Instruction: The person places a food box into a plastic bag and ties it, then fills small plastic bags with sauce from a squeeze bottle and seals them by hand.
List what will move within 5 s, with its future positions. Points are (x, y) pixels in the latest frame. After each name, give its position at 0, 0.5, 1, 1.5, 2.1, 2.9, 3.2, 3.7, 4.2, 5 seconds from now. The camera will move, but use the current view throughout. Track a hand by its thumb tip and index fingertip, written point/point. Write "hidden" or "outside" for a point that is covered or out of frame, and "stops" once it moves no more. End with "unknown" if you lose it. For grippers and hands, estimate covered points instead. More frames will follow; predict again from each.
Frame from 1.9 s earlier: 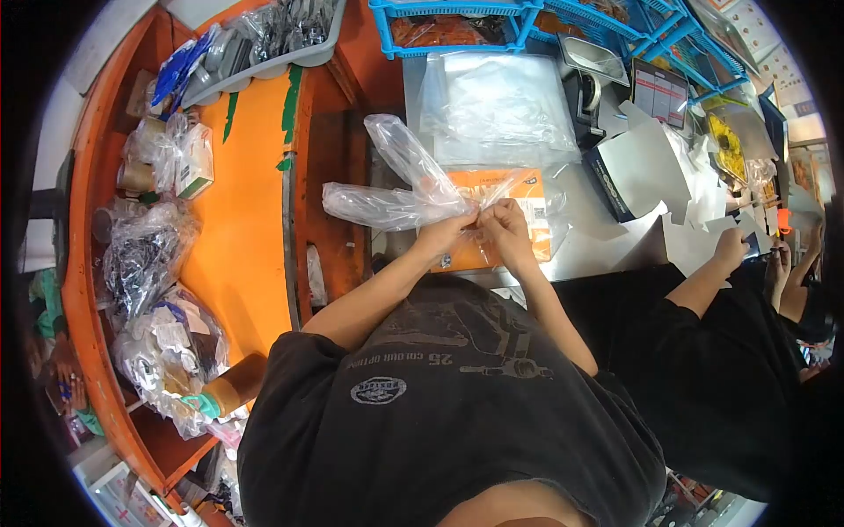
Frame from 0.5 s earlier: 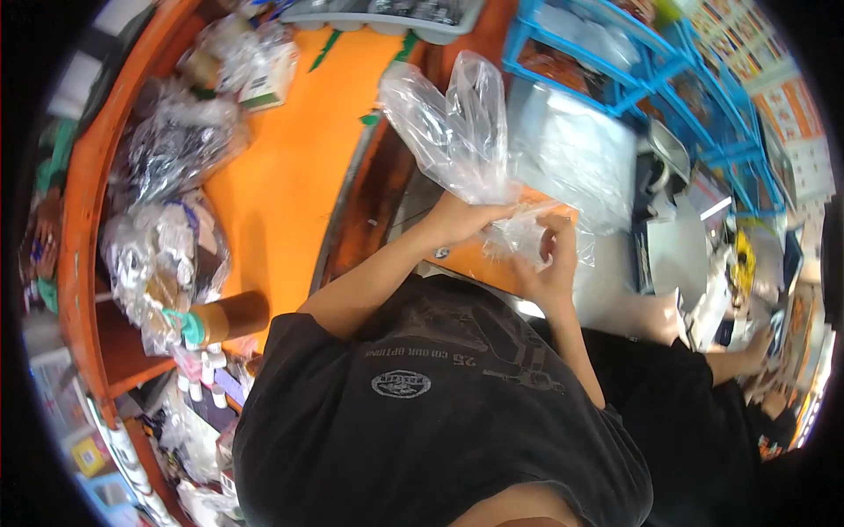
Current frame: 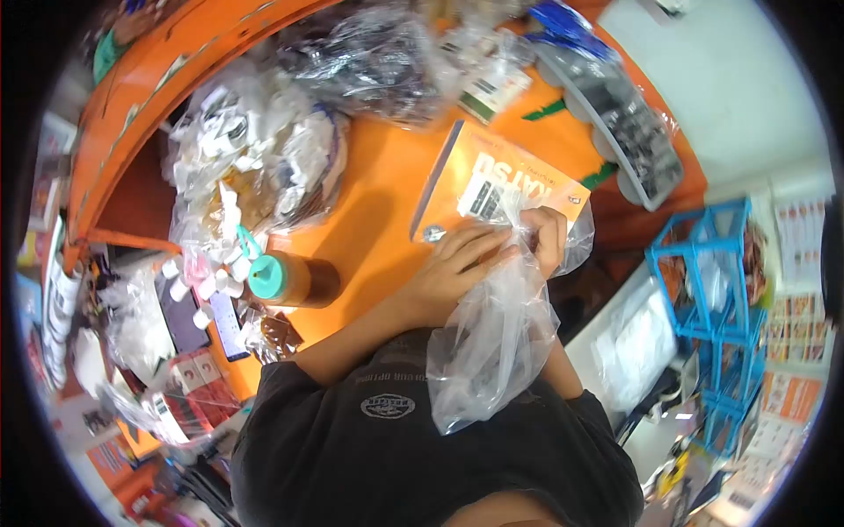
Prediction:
orange food box in clear plastic bag: (498, 198) (392, 158) (378, 149) (387, 150) (444, 211) (159, 9) hidden hidden hidden hidden
left hand: (491, 290)/(513, 248) (426, 233)/(414, 194) (412, 214)/(392, 185) (416, 217)/(401, 186) (379, 223)/(372, 206) (193, 11)/(186, 7) (562, 291)/(571, 267) (571, 375)/(589, 362) (505, 371)/(502, 365) (280, 273)/(277, 266)
right hand: (511, 228)/(525, 219) (418, 179)/(426, 162) (383, 176)/(406, 128) (401, 165)/(425, 130) (492, 225)/(499, 194) (596, 297)/(600, 291) (603, 364)/(605, 362) (586, 403)/(585, 405) (591, 339)/(593, 346) (336, 313)/(339, 290)

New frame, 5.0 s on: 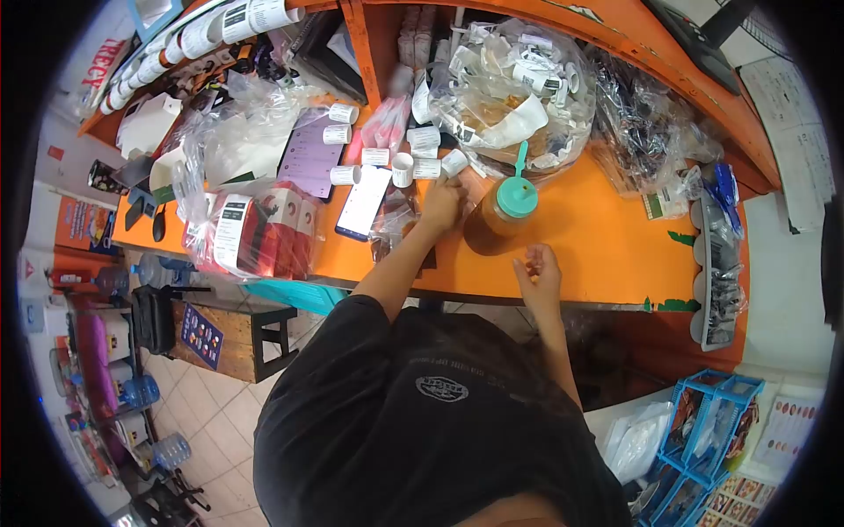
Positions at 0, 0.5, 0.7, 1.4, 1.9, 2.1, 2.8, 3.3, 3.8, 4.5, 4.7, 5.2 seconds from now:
sauce squeeze bottle with teal cap: (501, 215) (509, 220) (544, 219) (564, 209) (564, 209) (564, 209) (564, 209) (564, 209) (567, 209) (597, 197) (651, 170) (656, 134)
small clear zip bag: (464, 192) (452, 209) (457, 220) (510, 240) (512, 242) (521, 251) (514, 249) (528, 242) (538, 213) (543, 211) (552, 212) (520, 240)
left hand: (460, 200)/(461, 193) (432, 202)/(436, 207) (466, 226)/(465, 225) (502, 229)/(500, 237) (497, 228)/(485, 227) (522, 242)/(504, 243) (511, 252)/(491, 240) (526, 253)/(517, 219) (551, 218)/(540, 188) (551, 237)/(554, 202) (556, 232)/(568, 193) (541, 225)/(565, 166)
right hand: (513, 265)/(529, 250) (488, 235)/(525, 204) (530, 229)/(575, 209) (522, 235)/(517, 241) (525, 247)/(522, 251) (519, 248)/(518, 254) (531, 246)/(539, 258) (531, 251)/(535, 241) (546, 216)/(596, 198) (581, 206)/(620, 170) (627, 181)/(637, 143) (630, 158)/(627, 149)

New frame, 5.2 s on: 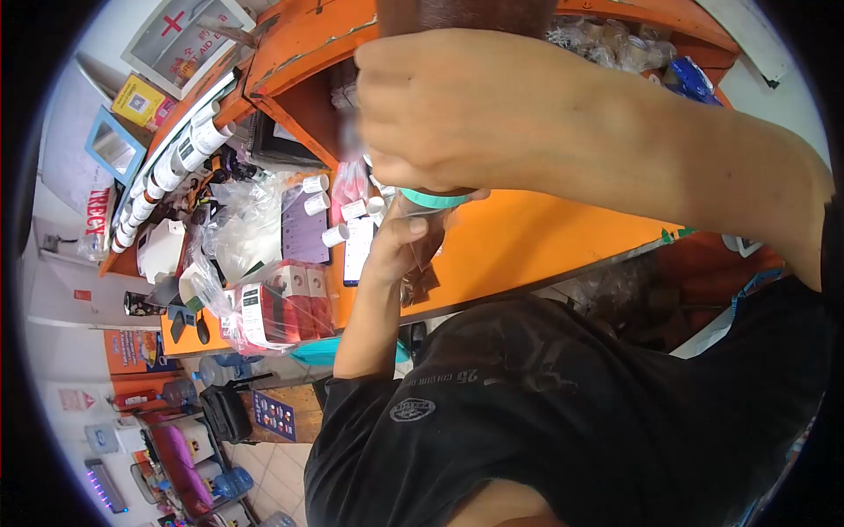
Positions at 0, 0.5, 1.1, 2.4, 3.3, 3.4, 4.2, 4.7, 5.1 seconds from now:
sauce squeeze bottle with teal cap: (455, 86) (467, 69) (546, 155) (527, 195) stops
small clear zip bag: (425, 240) (434, 231) (499, 208) (451, 263) (409, 273) (413, 266) hidden hidden hidden
small clear zip bag: hidden hidden hidden hidden (419, 229) (419, 229) (475, 222) (548, 221) (543, 217)
left hand: (422, 222)/(452, 155) (425, 214)/(450, 154) (504, 211)/(500, 172) (452, 256)/(454, 254) (383, 267)/(391, 269) (389, 263)/(395, 264) (474, 222)/(478, 224) (563, 230)/(550, 244) (553, 228)/(540, 236)
right hand: (430, 128)/(415, 125) (435, 102)/(421, 101) (533, 184)/(555, 119) (459, 257)/(462, 256) (466, 253)/(471, 254) (458, 228)/(463, 227) (489, 228)/(488, 226) (554, 244)/(559, 246) (549, 239)/(552, 240)

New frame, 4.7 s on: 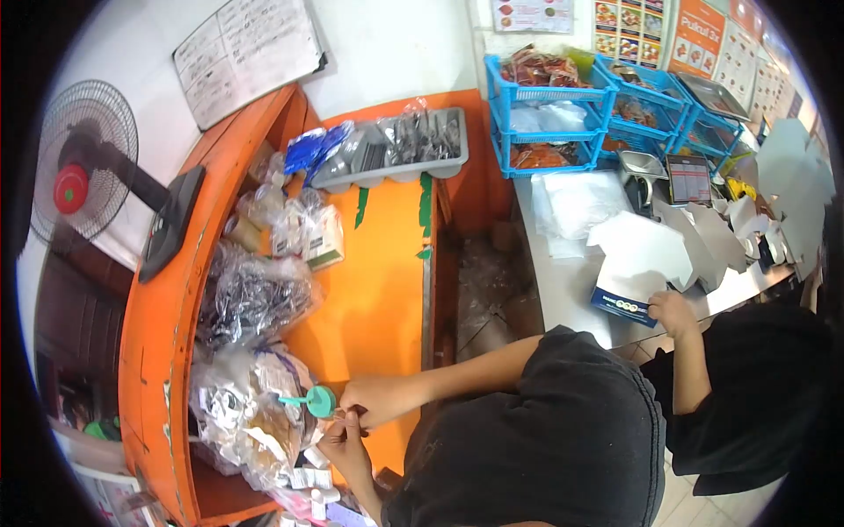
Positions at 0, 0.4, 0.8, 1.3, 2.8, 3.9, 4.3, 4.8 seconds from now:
sauce squeeze bottle with teal cap: (330, 402) (330, 402) (330, 402) (330, 402) (197, 450) (229, 422) (335, 404) (337, 411)
small clear zip bag: (343, 416) (337, 421) (337, 437) (331, 455) (307, 499) (304, 500) (336, 457) (335, 458)
left hand: (349, 412)/(361, 421) (343, 423)/(350, 430) (353, 443)/(307, 434) (343, 450)/(315, 458) (306, 513)/(279, 476) (294, 514)/(270, 463) (330, 461)/(325, 446) (316, 468)/(317, 458)
right hand: (359, 421)/(363, 417) (351, 429)/(356, 422) (345, 426)/(358, 425) (344, 462)/(336, 460) (223, 470)/(221, 497) (247, 429)/(223, 455) (350, 429)/(316, 393) (329, 441)/(294, 407)

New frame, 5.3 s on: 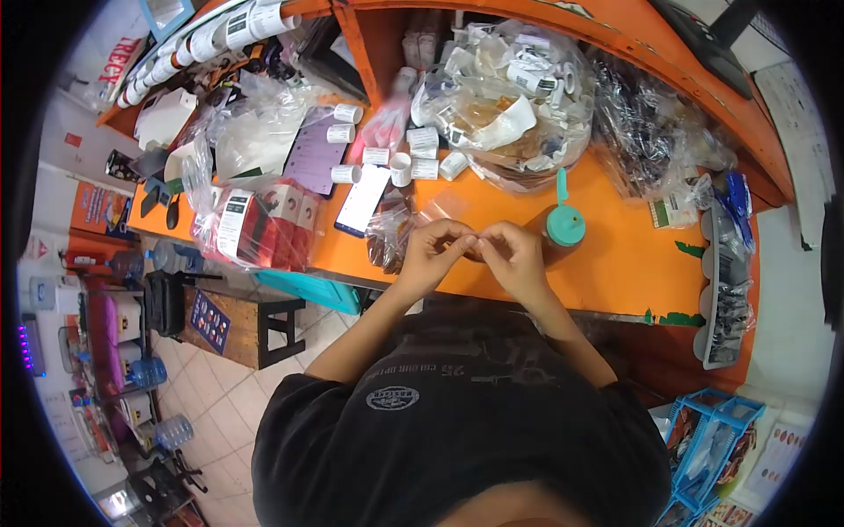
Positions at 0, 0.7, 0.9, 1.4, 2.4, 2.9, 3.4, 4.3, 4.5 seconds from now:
sauce squeeze bottle with teal cap: (557, 235) (557, 235) (557, 235) (557, 235) (557, 235) (557, 235) (557, 235) (674, 134) (634, 106)
small clear zip bag: (473, 246) (421, 246) (434, 230) stops
small clear zip bag: (442, 211) (437, 214) (440, 200) (467, 222) (502, 226) (507, 238) (526, 225) (498, 201) (469, 217)
left hand: (472, 240)/(473, 238) (392, 237)/(386, 235) (403, 222)/(391, 211) (462, 216)/(458, 211) (487, 239)/(474, 239) (510, 248)/(503, 210) (542, 237)/(530, 204) (503, 232)/(529, 155) (488, 229)/(516, 144)
right hand: (481, 243)/(484, 239) (448, 213)/(450, 208) (455, 205)/(453, 208) (480, 221)/(477, 226) (516, 245)/(519, 249) (522, 245)/(528, 234) (543, 252)/(598, 223) (646, 140)/(625, 108) (602, 109)/(570, 85)

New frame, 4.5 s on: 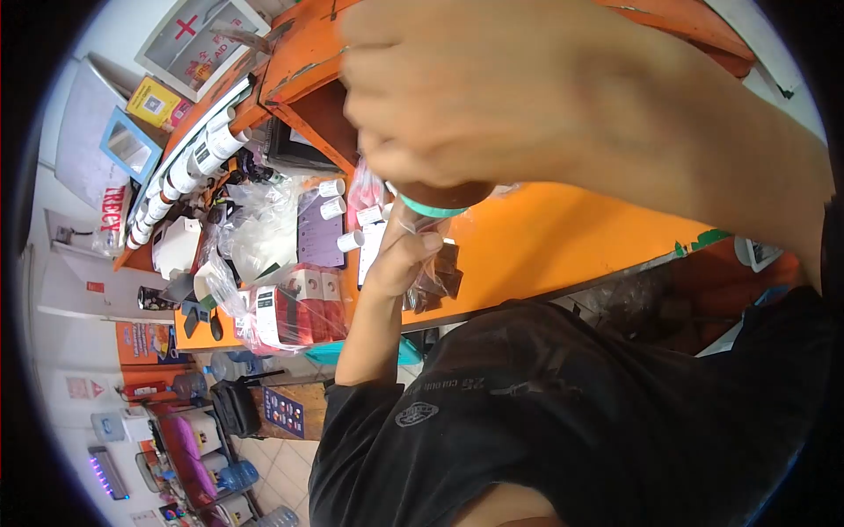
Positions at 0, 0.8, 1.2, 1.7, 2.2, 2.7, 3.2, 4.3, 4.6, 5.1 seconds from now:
sauce squeeze bottle with teal cap: (462, 86) (487, 66) (543, 197) (535, 219) stops
small clear zip bag: (422, 240) (437, 231) (494, 228) (493, 225) (467, 252) (442, 275) (426, 276) (434, 265) stops
small clear zip bag: hidden hidden hidden hidden hidden (436, 229) (436, 229) (460, 274) (482, 281) (489, 268)
left hand: (434, 243)/(441, 161) (428, 237)/(437, 154) (498, 228)/(503, 200) (501, 227)/(493, 208) (458, 237)/(458, 234) (429, 260)/(432, 258) (408, 267)/(409, 268) (422, 251)/(417, 244) (356, 224)/(351, 215) (330, 216)/(329, 206)
right hand: (436, 108)/(389, 114) (479, 83)/(422, 77) (522, 221)/(543, 167) (515, 227)/(546, 185) (471, 237)/(470, 233) (441, 266)/(442, 260) (441, 272)/(445, 268) (463, 262)/(471, 259) (484, 271)/(494, 268) (494, 261)/(502, 260)

